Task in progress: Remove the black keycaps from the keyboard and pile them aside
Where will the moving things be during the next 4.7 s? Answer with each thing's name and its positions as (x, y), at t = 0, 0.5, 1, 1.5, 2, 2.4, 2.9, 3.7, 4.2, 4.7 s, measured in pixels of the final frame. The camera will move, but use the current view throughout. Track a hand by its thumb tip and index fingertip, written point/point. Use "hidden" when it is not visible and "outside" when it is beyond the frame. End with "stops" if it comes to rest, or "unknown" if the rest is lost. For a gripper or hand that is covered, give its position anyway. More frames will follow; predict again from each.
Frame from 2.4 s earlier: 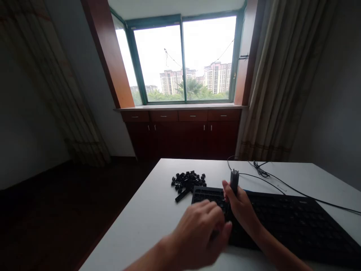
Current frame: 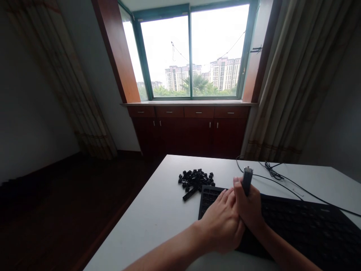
dark gray keycap puller tool: (246, 185) (262, 183) (255, 183) (251, 185) (255, 182) (251, 183) (252, 183) (254, 181) (254, 182) (250, 183)
small black keycap: hidden hidden (216, 185) (196, 179) hidden hidden hidden hidden hidden hidden
left hand: (248, 221)/(249, 188) (241, 219)/(240, 206) (218, 187)/(219, 184) (201, 177)/(202, 176) (238, 213)/(240, 205) (237, 210)/(240, 208) (237, 213)/(241, 210) (241, 220)/(245, 211) (239, 219)/(243, 205) (242, 221)/(248, 216)
right hand: (234, 181)/(236, 194) (248, 175)/(253, 191) (242, 177)/(246, 192) (237, 180)/(243, 195) (246, 173)/(245, 187) (241, 175)/(238, 191) (239, 174)/(246, 194) (242, 172)/(249, 190) (242, 173)/(250, 191) (239, 174)/(247, 194)

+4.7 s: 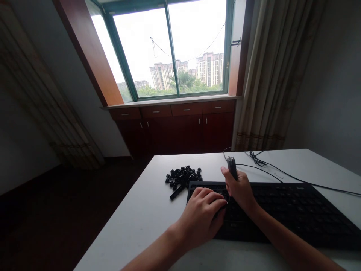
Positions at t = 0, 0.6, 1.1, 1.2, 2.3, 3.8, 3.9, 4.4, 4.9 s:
dark gray keycap puller tool: (232, 174) (230, 175) (231, 175) (229, 178) (225, 178) (241, 169) (241, 170) (238, 170) (235, 171)
small black keycap: hidden hidden hidden hidden hidden hidden hidden (196, 178) (180, 174)
left hand: (225, 211)/(231, 205) (227, 215)/(234, 210) (228, 215)/(234, 206) (228, 215)/(233, 207) (230, 202)/(235, 183) (227, 203)/(228, 191) (226, 202)/(228, 194) (203, 178)/(202, 175) (186, 170)/(187, 168)
right hand: (221, 167)/(230, 184) (219, 169)/(226, 188) (219, 170)/(226, 188) (216, 174)/(225, 190) (216, 174)/(221, 187) (234, 163)/(235, 181) (233, 163)/(235, 181) (230, 163)/(233, 181) (225, 165)/(229, 183)

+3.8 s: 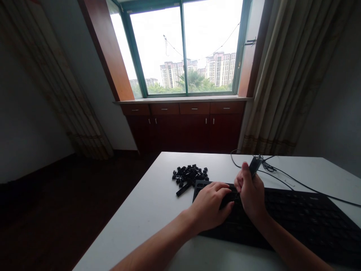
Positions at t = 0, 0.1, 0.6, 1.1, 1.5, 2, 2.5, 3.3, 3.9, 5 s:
dark gray keycap puller tool: (251, 172) (251, 172) (248, 173) (244, 174) (243, 173) (243, 174) (244, 175) (241, 175) (244, 172) (240, 170)
small black keycap: hidden hidden (203, 176) (187, 171) (187, 171) hidden hidden hidden hidden hidden
left hand: (234, 205)/(236, 193) (233, 204)/(235, 196) (211, 178)/(209, 174) (193, 168)/(194, 167) (194, 168)/(193, 168) (232, 199)/(232, 190) (230, 198)/(232, 192) (228, 197)/(228, 192) (231, 203)/(232, 193) (230, 202)/(232, 196)
right hand: (244, 165)/(244, 184) (244, 165)/(243, 183) (240, 165)/(242, 183) (235, 167)/(238, 184) (235, 167)/(237, 185) (239, 165)/(234, 179) (240, 169)/(233, 179) (230, 168)/(232, 187) (231, 168)/(242, 184) (228, 166)/(236, 183)

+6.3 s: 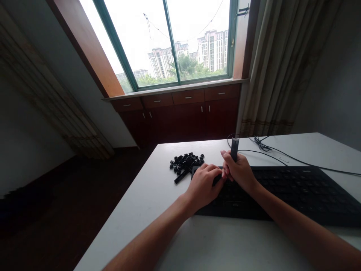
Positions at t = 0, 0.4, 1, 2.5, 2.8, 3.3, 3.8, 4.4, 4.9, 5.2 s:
dark gray keycap puller tool: (234, 154) (230, 155) (229, 153) (243, 152) (242, 152) (241, 152) (240, 152) (239, 154) (235, 156) (232, 158)
small black keycap: hidden hidden hidden (213, 180) (205, 173) (175, 157) hidden hidden hidden hidden
left hand: (223, 179)/(226, 179) (223, 179)/(224, 180) (226, 179)/(229, 173) (222, 180)/(224, 179) (211, 172)/(217, 170) (182, 153)/(182, 150) (186, 155)/(185, 153) (224, 185)/(225, 179) (221, 185)/(224, 181) (222, 184)/(225, 182)
right hand: (220, 151)/(226, 169) (216, 157)/(223, 172) (216, 153)/(227, 171) (229, 149)/(236, 164) (227, 149)/(235, 165) (227, 151)/(235, 166) (225, 151)/(234, 166) (224, 153)/(233, 168) (220, 158)/(236, 175) (217, 162)/(233, 178)

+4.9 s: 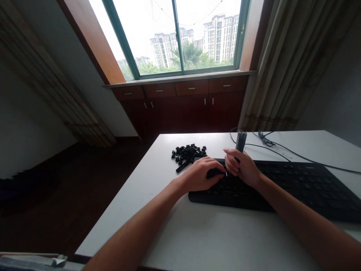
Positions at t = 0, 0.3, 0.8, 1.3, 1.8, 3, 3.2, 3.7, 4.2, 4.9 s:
dark gray keycap puller tool: (239, 148) (236, 150) (233, 148) (232, 149) (232, 153) (231, 147) (238, 148) (245, 147) (238, 148) (235, 149)
small black keycap: hidden hidden hidden hidden hidden hidden hidden (214, 171) (183, 149) hidden
left hand: (223, 176)/(226, 172) (224, 175)/(227, 173) (220, 175)/(224, 170) (218, 178)/(223, 172) (225, 176)/(222, 172) (226, 176)/(230, 167) (226, 176)/(227, 170) (222, 176)/(223, 173) (189, 146)/(190, 142) (201, 152)/(203, 150)
right hand: (224, 150)/(239, 166) (221, 153)/(236, 169) (220, 153)/(231, 169) (220, 149)/(227, 167) (216, 153)/(223, 170) (220, 146)/(225, 166) (225, 144)/(228, 166) (230, 144)/(233, 162) (224, 147)/(229, 164) (220, 149)/(226, 166)

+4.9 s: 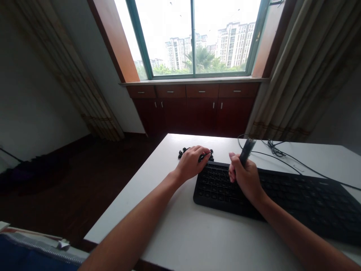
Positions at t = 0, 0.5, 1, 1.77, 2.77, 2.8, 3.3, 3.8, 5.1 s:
dark gray keycap puller tool: (244, 156) (243, 157) (257, 148) (328, 187) (331, 231) (330, 230) (325, 220) (328, 212) (278, 160)
black keyboard: (276, 196) (276, 196) (280, 196) (240, 211) (239, 204) (239, 203) (239, 194) (239, 192) (229, 188)
left hand: (209, 155)/(211, 153) (226, 204)/(232, 167) (238, 221)/(246, 170) (192, 247)/(212, 175) (187, 221)/(169, 170) (187, 220)/(170, 170) (189, 209)/(177, 164) (189, 207)/(181, 162) (216, 220)/(221, 165)
right hand: (229, 154)/(234, 172) (232, 154)/(235, 172) (244, 144)/(246, 162) (300, 183)/(303, 190) (315, 227)/(309, 207) (314, 227)/(308, 206) (309, 212)/(302, 199) (308, 202)/(303, 195) (266, 148)/(251, 158)

